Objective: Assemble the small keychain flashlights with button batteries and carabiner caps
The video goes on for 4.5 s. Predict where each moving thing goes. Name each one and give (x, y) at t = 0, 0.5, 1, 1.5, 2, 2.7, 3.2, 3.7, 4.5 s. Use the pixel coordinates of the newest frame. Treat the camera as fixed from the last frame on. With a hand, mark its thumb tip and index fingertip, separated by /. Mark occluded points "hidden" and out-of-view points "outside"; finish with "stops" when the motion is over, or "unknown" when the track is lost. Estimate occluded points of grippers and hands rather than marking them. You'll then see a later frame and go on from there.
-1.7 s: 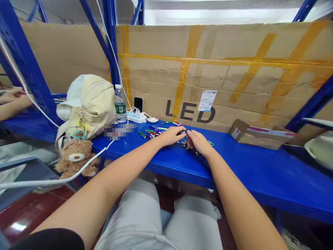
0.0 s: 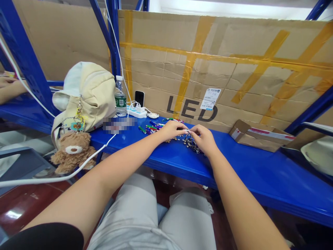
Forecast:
left hand: (187, 132)/(188, 131) (188, 132)/(190, 131) (186, 131)/(188, 130) (186, 135)/(189, 134) (185, 132)/(186, 130) (186, 135)/(187, 134) (186, 134)/(187, 132) (174, 108)/(174, 110) (168, 131)/(164, 131)

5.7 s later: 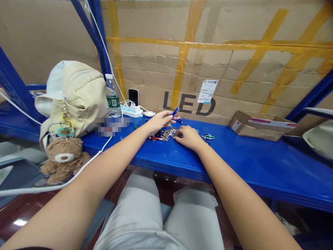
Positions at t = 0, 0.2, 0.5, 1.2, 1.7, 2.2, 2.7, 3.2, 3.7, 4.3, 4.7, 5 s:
blue keychain flashlight body: (175, 112) (174, 119) (177, 125) (178, 125) (172, 122) (172, 122) (178, 123) (177, 126) (175, 126) (176, 126) stops
left hand: (173, 116)/(176, 115) (176, 124)/(176, 122) (175, 132)/(176, 128) (175, 131)/(177, 128) (173, 126)/(173, 122) (173, 128)/(173, 125) (175, 133)/(176, 129) (175, 132)/(176, 129) (174, 132)/(175, 128) stops
right hand: (175, 137)/(176, 138) (179, 134)/(179, 134) (184, 125)/(185, 125) (182, 129)/(182, 125) (176, 137)/(172, 133) (176, 138)/(176, 138) (181, 126)/(180, 125) (181, 127)/(181, 123) (177, 136)/(177, 136) (180, 137)/(182, 140) stops

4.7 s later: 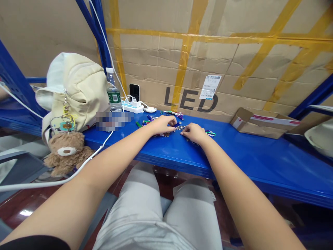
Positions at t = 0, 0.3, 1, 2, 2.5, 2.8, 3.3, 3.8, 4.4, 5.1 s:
right hand: (182, 133)/(184, 135) (182, 131)/(184, 136) (183, 133)/(184, 136) (185, 131)/(187, 134) (191, 136)/(189, 136) (183, 133)/(183, 133) (181, 132)/(182, 133) (179, 133)/(181, 135) (179, 124)/(179, 125) (175, 130)/(175, 132)

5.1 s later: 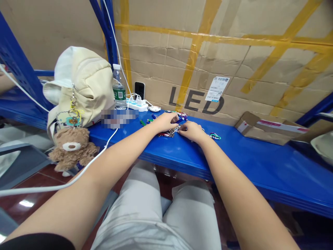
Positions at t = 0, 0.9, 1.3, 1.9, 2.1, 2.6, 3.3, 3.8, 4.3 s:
blue keychain flashlight body: (180, 120) (178, 121) (181, 126) (186, 122) (187, 119) (189, 118) (186, 118) (182, 112) (183, 116)
left hand: (177, 125)/(177, 122) (177, 127)/(178, 123) (177, 130)/(179, 127) (182, 127)/(185, 124) (183, 123)/(187, 120) (183, 121)/(186, 120) (185, 121)/(188, 118) (182, 115)/(183, 113) (183, 119)/(184, 117)
right hand: (180, 131)/(180, 132) (192, 133)/(195, 136) (191, 126)/(190, 128) (190, 118)/(192, 122) (192, 116)/(194, 122) (192, 115)/(195, 122) (191, 114)/(193, 121) (202, 122)/(206, 126) (196, 135)/(202, 139)

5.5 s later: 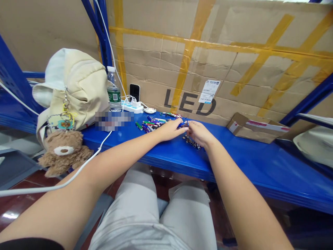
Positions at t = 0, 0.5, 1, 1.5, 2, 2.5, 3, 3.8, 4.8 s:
blue keychain flashlight body: (184, 124) (178, 122) (177, 122) (179, 122) (179, 121) hidden hidden hidden hidden
flashlight cap with carabiner: (188, 127) (183, 125) (180, 126) (184, 123) (183, 123) hidden hidden hidden hidden
left hand: (187, 128)/(181, 129) (177, 124)/(176, 127) (179, 123)/(174, 128) (181, 125)/(178, 129) (181, 125)/(177, 129) (174, 116)/(173, 121) (162, 122)/(163, 122) (157, 128)/(161, 129) (170, 126)/(174, 122)
right hand: (184, 121)/(186, 127) (182, 127)/(178, 119) (179, 129)/(181, 129) (184, 124)/(187, 126) (183, 124)/(186, 126) (188, 121)/(188, 124) (188, 125)/(188, 126) (179, 132)/(173, 131) (177, 131)/(176, 133)

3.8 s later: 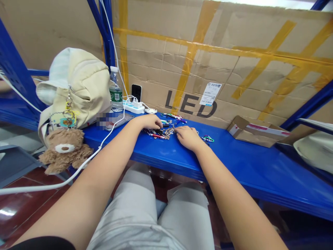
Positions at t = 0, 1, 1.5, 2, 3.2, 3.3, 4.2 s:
left hand: (158, 129)/(162, 130) (170, 127)/(175, 123) (168, 127)/(170, 126) (165, 130)/(165, 131) (171, 135)/(172, 134) stops
right hand: (179, 133)/(174, 132) (177, 132)/(176, 134) (178, 135)/(176, 134) (179, 136)/(178, 137) (178, 136)/(177, 136) (179, 136)/(177, 136) (174, 136)/(171, 135)

